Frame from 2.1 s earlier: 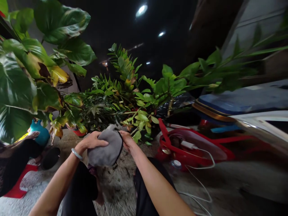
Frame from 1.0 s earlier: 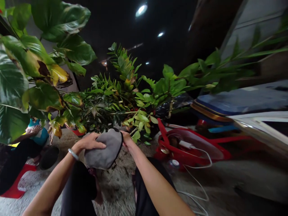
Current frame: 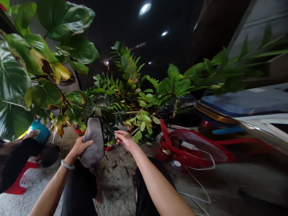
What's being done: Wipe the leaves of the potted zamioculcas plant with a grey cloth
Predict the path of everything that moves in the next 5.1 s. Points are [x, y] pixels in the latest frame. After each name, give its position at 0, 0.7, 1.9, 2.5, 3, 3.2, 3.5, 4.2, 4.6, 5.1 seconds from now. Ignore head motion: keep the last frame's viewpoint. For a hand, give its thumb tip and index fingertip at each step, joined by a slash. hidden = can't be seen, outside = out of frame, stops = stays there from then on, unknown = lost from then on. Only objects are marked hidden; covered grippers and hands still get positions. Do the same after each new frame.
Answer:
grey cloth: [93, 143] [98, 157] [106, 142] [104, 134] [103, 145] [104, 119] [105, 153] [88, 134] [96, 159] [98, 153]
left hand: [93, 140]/[91, 140] [98, 152]/[96, 150] [106, 139]/[105, 135] [104, 131]/[103, 129] [104, 142]/[103, 139] [104, 124]/[102, 124] [106, 150]/[106, 148] [85, 132]/[84, 130] [97, 152]/[95, 152] [100, 151]/[97, 149]

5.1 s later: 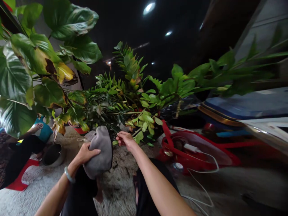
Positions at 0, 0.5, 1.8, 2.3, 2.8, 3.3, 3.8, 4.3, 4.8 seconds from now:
grey cloth: [99, 152] [97, 143] [106, 134] [105, 148] [97, 154] [92, 150] [95, 147] [92, 139] [91, 142]
left hand: [101, 150]/[98, 148] [99, 140]/[96, 139] [106, 132]/[104, 130] [105, 145]/[104, 143] [98, 149]/[96, 148] [92, 143]/[91, 140] [97, 144]/[96, 141] [94, 136]/[91, 134] [89, 135]/[88, 135]

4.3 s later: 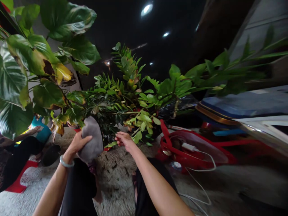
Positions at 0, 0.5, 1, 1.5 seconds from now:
grey cloth: [91, 140] [90, 142] [94, 112] [108, 151]
left hand: [93, 136]/[90, 134] [88, 135]/[87, 135] [91, 109]/[89, 107] [108, 146]/[110, 144]
right hand: [114, 135]/[116, 135] [114, 136]/[115, 137] [117, 135]/[117, 138] [108, 148]/[110, 146]

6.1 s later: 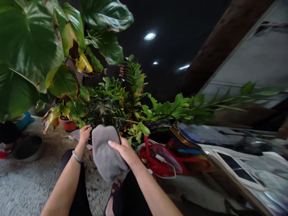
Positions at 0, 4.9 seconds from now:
grey cloth: [109, 153] [117, 118]
right hand: [109, 139]/[108, 139] [119, 121]/[120, 120]

